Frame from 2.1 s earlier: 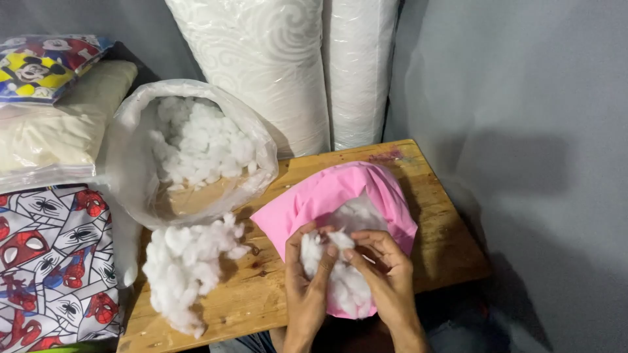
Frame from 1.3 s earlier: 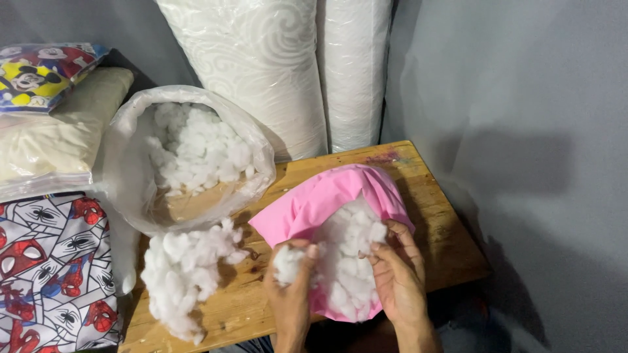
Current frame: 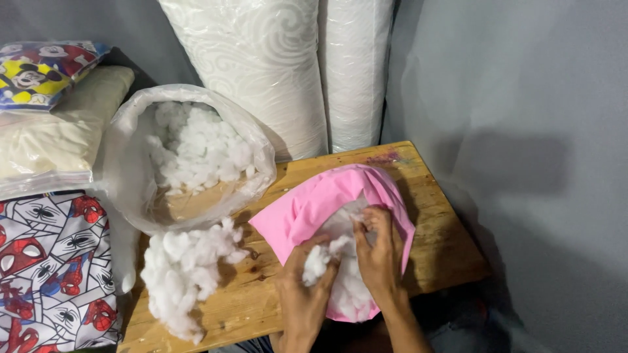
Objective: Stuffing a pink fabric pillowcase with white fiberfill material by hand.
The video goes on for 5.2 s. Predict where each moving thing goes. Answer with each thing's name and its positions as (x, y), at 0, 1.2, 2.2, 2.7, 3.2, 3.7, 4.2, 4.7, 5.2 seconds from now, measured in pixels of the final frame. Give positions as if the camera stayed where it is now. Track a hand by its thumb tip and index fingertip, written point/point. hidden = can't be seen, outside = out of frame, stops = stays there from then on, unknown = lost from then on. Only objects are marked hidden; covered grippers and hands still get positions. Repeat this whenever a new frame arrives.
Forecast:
handful of white fiberfill: (319, 261) (296, 258) (314, 258) (318, 260) (285, 270) (301, 269) (313, 260) (331, 265) (304, 255)
left hand: (334, 261)/(329, 237) (287, 264)/(300, 239) (317, 247)/(326, 241) (349, 270)/(332, 241) (319, 254)/(309, 255) (297, 267)/(312, 253) (324, 256)/(334, 263) (348, 268)/(345, 253) (308, 254)/(314, 251)
right hand: (356, 223)/(363, 212) (333, 250)/(321, 221) (351, 255)/(350, 248) (357, 248)/(366, 241) (384, 236)/(392, 226) (342, 241)/(324, 214) (351, 234)/(341, 229) (349, 254)/(348, 251) (373, 221)/(373, 215)

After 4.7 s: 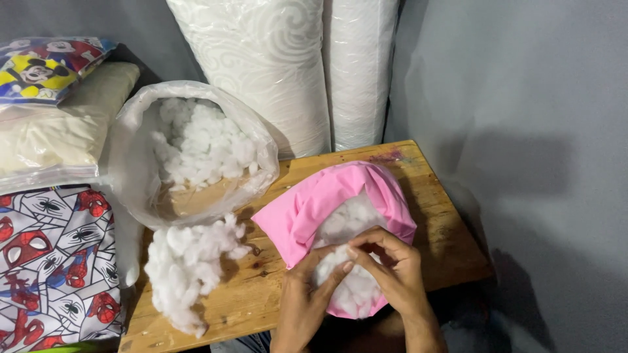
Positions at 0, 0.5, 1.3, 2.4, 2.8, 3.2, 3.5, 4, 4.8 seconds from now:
handful of white fiberfill: (333, 262) (306, 252) (330, 263) (310, 266) (247, 279) (271, 275) (278, 272) (306, 258) (303, 266)
left hand: (350, 264)/(347, 249) (310, 250)/(316, 248) (338, 263)/(336, 261) (323, 260)/(332, 262) (248, 272)/(255, 261) (275, 267)/(286, 266) (280, 263)/(292, 275) (314, 252)/(323, 268) (316, 253)/(324, 244)
right hand: (351, 251)/(350, 247) (375, 218)/(375, 212) (344, 256)/(335, 246) (389, 225)/(394, 218) (420, 216)/(430, 213) (358, 213)/(356, 210) (343, 233)/(335, 222) (345, 236)/(338, 216) (354, 223)/(343, 211)

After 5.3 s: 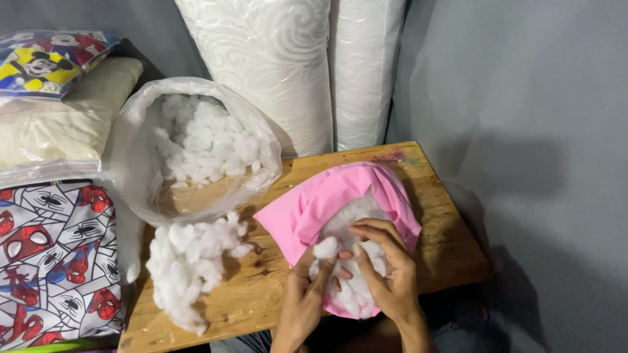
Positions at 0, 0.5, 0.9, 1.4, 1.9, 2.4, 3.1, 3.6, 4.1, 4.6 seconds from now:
handful of white fiberfill: (323, 256) (333, 259) (304, 263) (316, 263) (343, 253) (351, 250) (327, 245) (331, 243) (330, 249) (335, 249)
left hand: (333, 257)/(341, 243) (341, 264)/(343, 280) (316, 254)/(326, 249) (314, 253)/(325, 226) (346, 252)/(342, 217) (356, 250)/(358, 234) (333, 249)/(333, 237) (332, 254)/(332, 233) (334, 249)/(337, 238) (338, 253)/(342, 246)
right hand: (359, 246)/(349, 231) (359, 246)/(364, 236) (379, 224)/(379, 216) (359, 229)/(353, 220) (355, 256)/(352, 250) (366, 250)/(373, 243) (376, 242)/(382, 238) (358, 240)/(352, 221) (384, 230)/(386, 222) (367, 232)/(357, 220)

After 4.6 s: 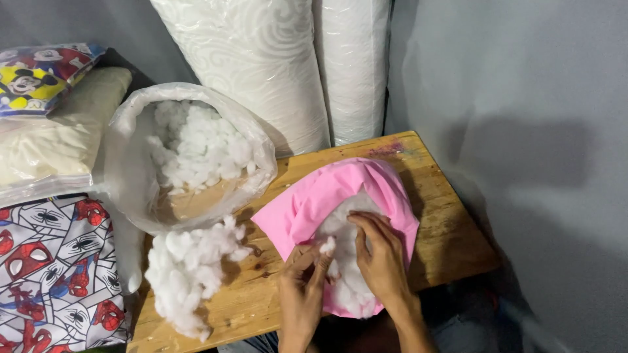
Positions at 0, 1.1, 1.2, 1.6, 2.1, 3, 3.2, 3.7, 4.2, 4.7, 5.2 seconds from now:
handful of white fiberfill: (328, 250) (343, 244) (349, 246) hidden hidden hidden hidden hidden hidden hidden hidden
left hand: (330, 253)/(335, 246) (340, 247)/(340, 240) (338, 247)/(340, 238) (332, 251)/(327, 235) (275, 266)/(274, 258) (310, 288)/(315, 286) (314, 302)/(320, 294) (322, 307)/(294, 333) (390, 272)/(408, 241) (368, 257)/(392, 230) (384, 270)/(399, 236)
right hand: (360, 230)/(348, 218) (362, 244)/(351, 227) (350, 253)/(347, 236) (372, 222)/(366, 219) (331, 227)/(322, 216) (326, 290)/(313, 266) (342, 271)/(317, 249) (327, 288)/(315, 261) (398, 278)/(404, 303) (417, 276)/(410, 292) (411, 282)/(411, 304)

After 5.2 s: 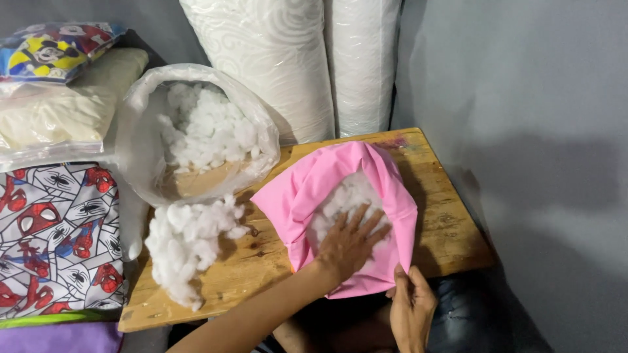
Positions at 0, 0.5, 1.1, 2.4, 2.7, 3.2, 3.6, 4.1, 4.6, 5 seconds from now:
loose pile of white fiberfill: (187, 242) (187, 242) (188, 229) (199, 231) (187, 228) (185, 248) stops
handful of white fiberfill: hidden hidden hidden (227, 258) (247, 272) (257, 261) (273, 264) (381, 250) (392, 259) (393, 259)
left hand: (374, 259)/(391, 226) (369, 253)/(385, 233) (209, 239)/(157, 205) (202, 254)/(185, 221) (202, 246)/(173, 220) (218, 269)/(203, 252) (260, 292)/(249, 276) (300, 233)/(302, 233) (321, 238)/(345, 210) (328, 217)/(324, 195)
right hand: (399, 270)/(397, 292) (400, 272)/(394, 292) (289, 299)/(299, 311) (232, 274)/(219, 260) (248, 281)/(237, 267) (253, 264)/(253, 248) (269, 265)/(278, 254) (380, 246)/(395, 237) (386, 252)/(399, 246) (386, 256)/(400, 248)

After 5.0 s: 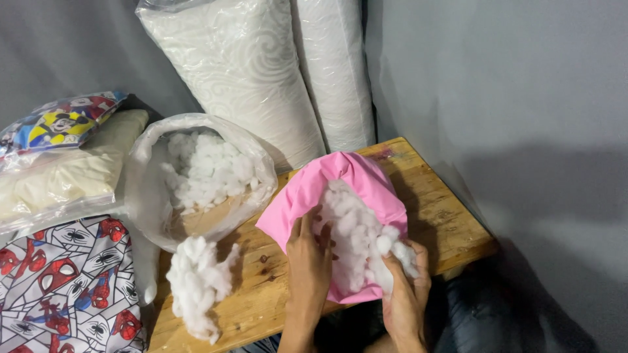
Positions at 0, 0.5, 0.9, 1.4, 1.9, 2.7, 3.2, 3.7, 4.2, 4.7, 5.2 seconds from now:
handful of white fiberfill: (395, 255) (377, 261) (373, 262) (385, 265) (383, 265) (367, 267) (377, 268) (381, 269) (366, 269) (365, 267) (376, 268)
left hand: (328, 225)/(321, 206) (339, 238)/(341, 223) (341, 240)/(338, 229) (331, 234)/(330, 229) (334, 237)/(336, 232) (364, 251)/(359, 244) (340, 217)/(340, 211) (354, 216)/(353, 208) (364, 241)/(365, 235) (352, 252)/(358, 231) (348, 225)/(347, 213)
right hand: (388, 253)/(400, 243) (370, 255)/(381, 237) (368, 258)/(378, 245) (369, 255)/(385, 246) (366, 256)/(383, 247) (356, 262)/(371, 242) (367, 255)/(375, 243) (374, 258)/(381, 242) (353, 271)/(378, 242) (357, 265)/(365, 253) (359, 260)/(371, 241)

